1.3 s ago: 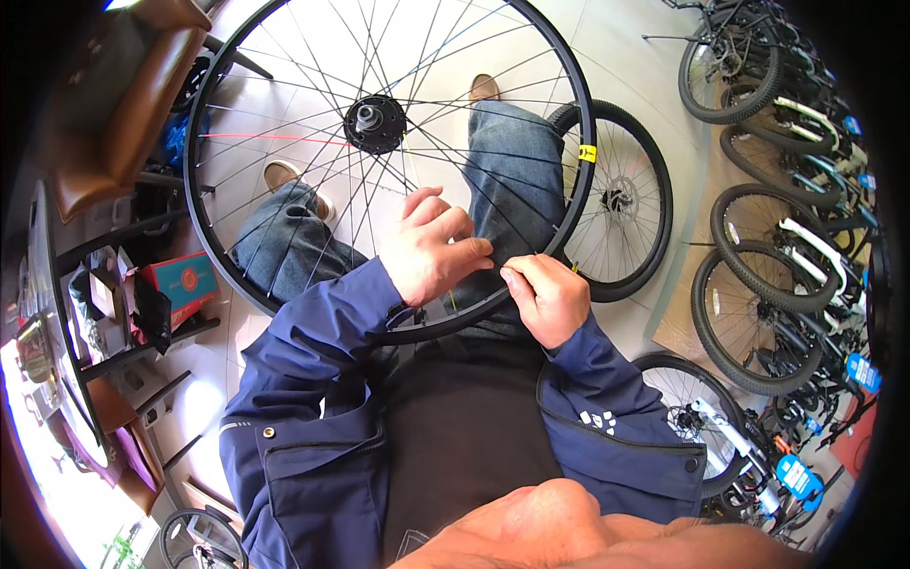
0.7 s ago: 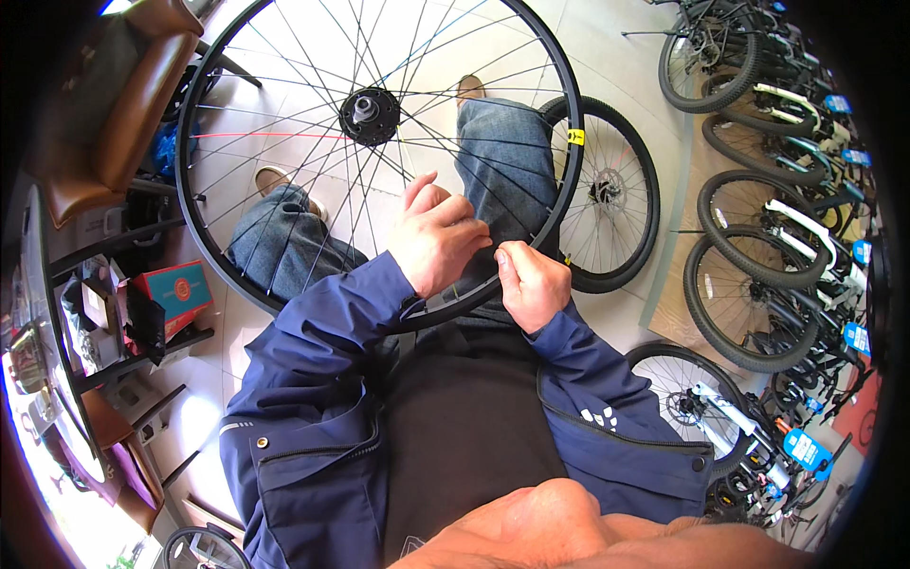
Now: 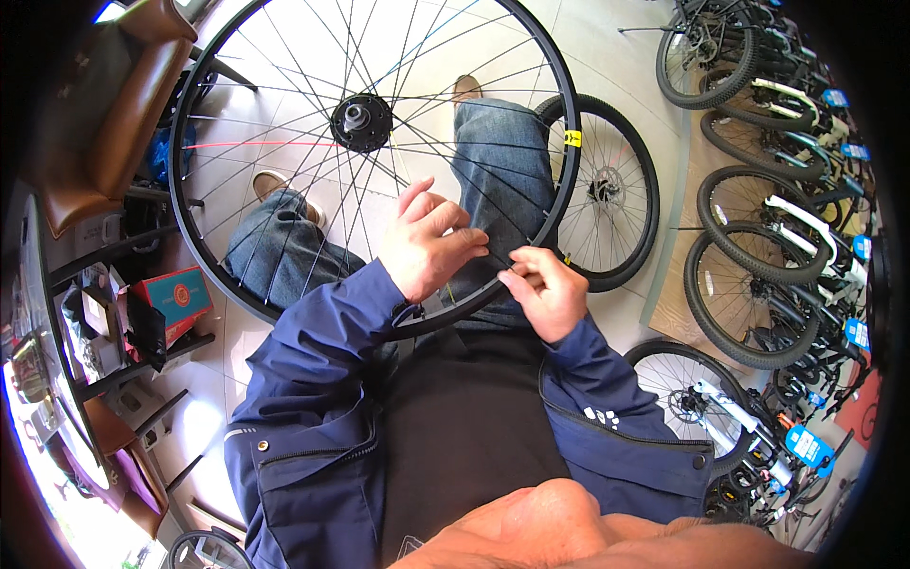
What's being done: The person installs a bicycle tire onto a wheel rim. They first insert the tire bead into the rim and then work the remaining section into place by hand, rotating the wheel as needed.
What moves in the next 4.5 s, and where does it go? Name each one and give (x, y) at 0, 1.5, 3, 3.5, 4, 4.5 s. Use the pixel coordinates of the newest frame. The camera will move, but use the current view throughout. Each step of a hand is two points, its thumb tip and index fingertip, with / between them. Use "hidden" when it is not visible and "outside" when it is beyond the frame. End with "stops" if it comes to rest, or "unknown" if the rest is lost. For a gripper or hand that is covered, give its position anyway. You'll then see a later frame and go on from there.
black spoked bicycle wheel without tire: (367, 128) (328, 180) (380, 69) (355, 52) (390, 141) (388, 142)
left hand: (473, 253)/(482, 238) (436, 277)/(452, 253) (493, 83)/(491, 85) (412, 70)/(427, 53) (416, 149)/(420, 135) (412, 154)/(413, 140)
right hand: (508, 272)/(516, 256) (402, 147)/(397, 141) (641, 90)/(611, 87) outside (388, 28)/(383, 33) (428, 27)/(423, 26)

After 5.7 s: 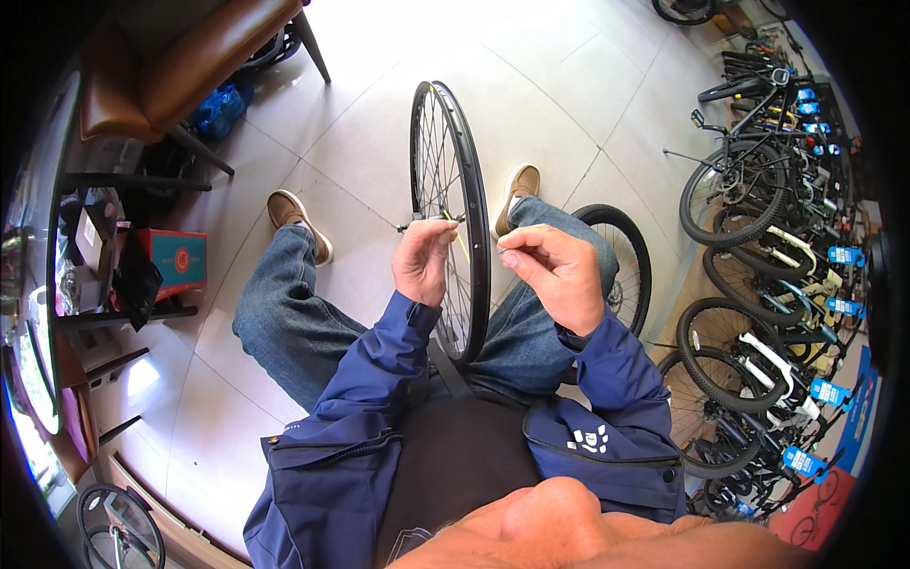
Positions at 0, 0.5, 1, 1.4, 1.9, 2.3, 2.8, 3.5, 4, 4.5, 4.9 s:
small spoke nipple: (499, 249) (504, 255) (480, 246) (481, 248) hidden hidden hidden hidden hidden hidden hidden
left hand: (447, 235)/(450, 226) (447, 236)/(452, 226) (447, 235)/(450, 224) (448, 234)/(450, 225) (454, 237)/(459, 227) (475, 239)/(481, 233) (481, 229)/(488, 218) (477, 225)/(485, 214) (475, 227)/(481, 215) (473, 228)/(479, 218) (483, 232)/(488, 221)
right hand: (508, 257)/(504, 243) (507, 261)/(509, 248) (495, 252)/(493, 242) (494, 254)/(494, 245) (504, 250)/(506, 241) (522, 236)/(524, 232) (528, 223)/(524, 209) (527, 224)/(520, 205) (527, 223)/(522, 207) (516, 228)/(516, 214) (522, 224)/(530, 204)

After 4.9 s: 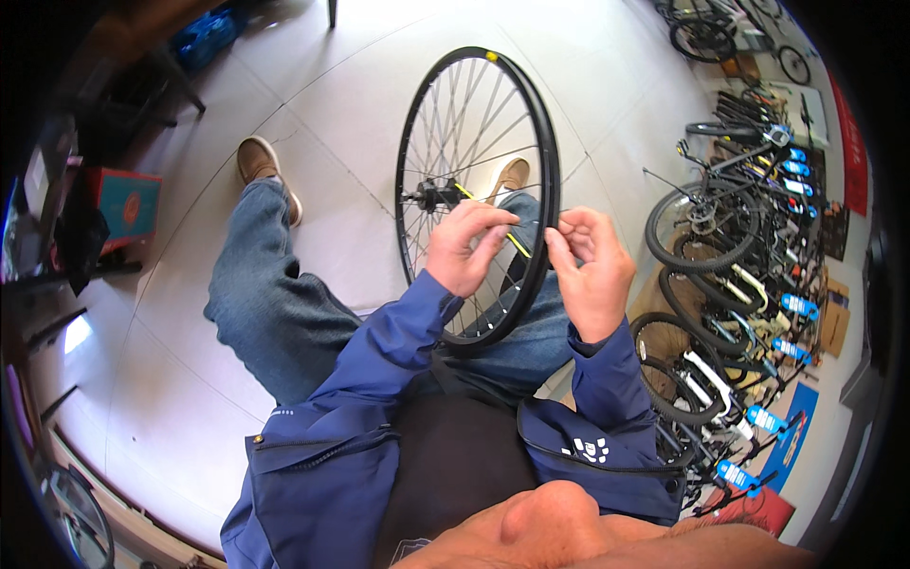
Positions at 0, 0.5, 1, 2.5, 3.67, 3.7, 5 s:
left hand: (502, 229)/(512, 219) (517, 235)/(519, 225) (518, 237)/(521, 229) (516, 239)/(517, 232) stops
right hand: (550, 232)/(565, 215) (564, 232)/(570, 219) (560, 235)/(567, 221) (563, 233)/(568, 222) (566, 235)/(572, 222) stops

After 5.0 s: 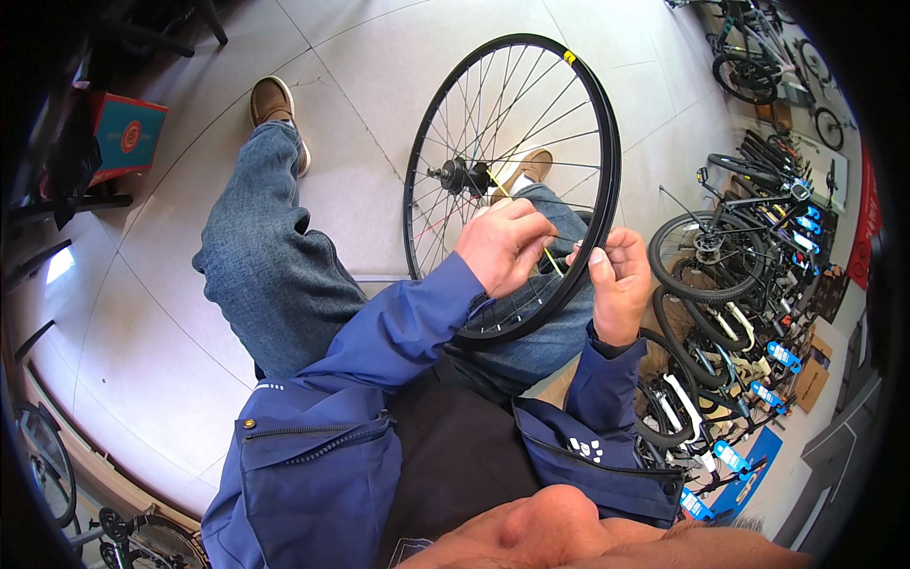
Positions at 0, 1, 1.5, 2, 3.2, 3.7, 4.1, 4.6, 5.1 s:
left hand: (544, 243)/(546, 237) (543, 246)/(547, 241) (543, 247)/(554, 239) (553, 245)/(562, 236) (548, 257)/(567, 246) stops

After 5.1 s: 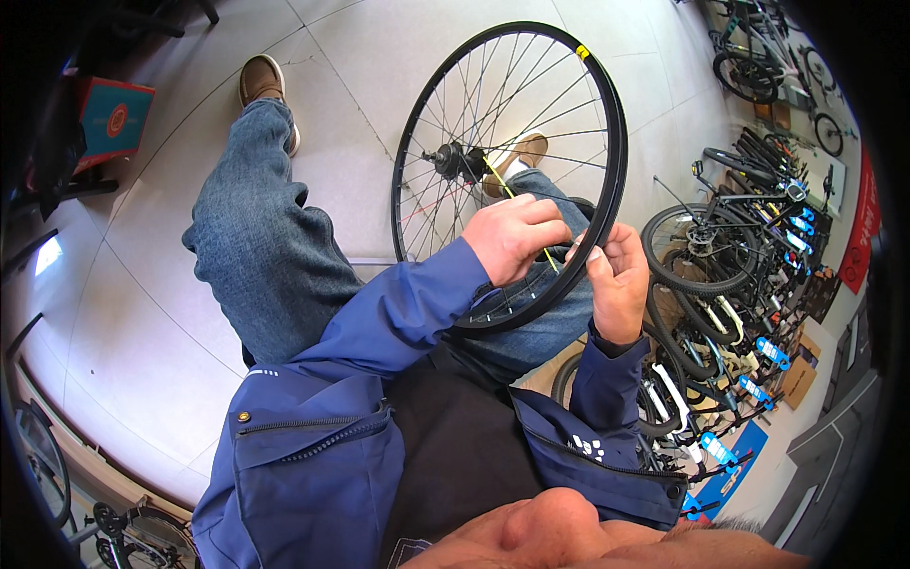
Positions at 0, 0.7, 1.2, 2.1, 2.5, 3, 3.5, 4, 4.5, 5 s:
black spoked bicycle wheel without tire: (496, 171) (495, 170) (495, 171) (494, 171) (497, 172) (498, 156) (498, 151) (506, 154) (499, 162) (503, 164)
left hand: (540, 248)/(564, 236) (538, 246)/(564, 235) (540, 248)/(566, 238) (555, 244)/(566, 234) (558, 252)/(564, 240) (529, 171)/(527, 170) (494, 149)/(498, 143) (498, 151)/(502, 143) (492, 159)/(499, 151) (500, 157)/(506, 152)
right hand: (588, 245)/(594, 231) (588, 246)/(594, 230) (588, 246)/(594, 230) (586, 246)/(592, 229) (579, 248)/(588, 227) (563, 186)/(540, 168) (525, 204)/(508, 182) (520, 203)/(502, 181) (507, 209)/(494, 185) (509, 210)/(494, 186)

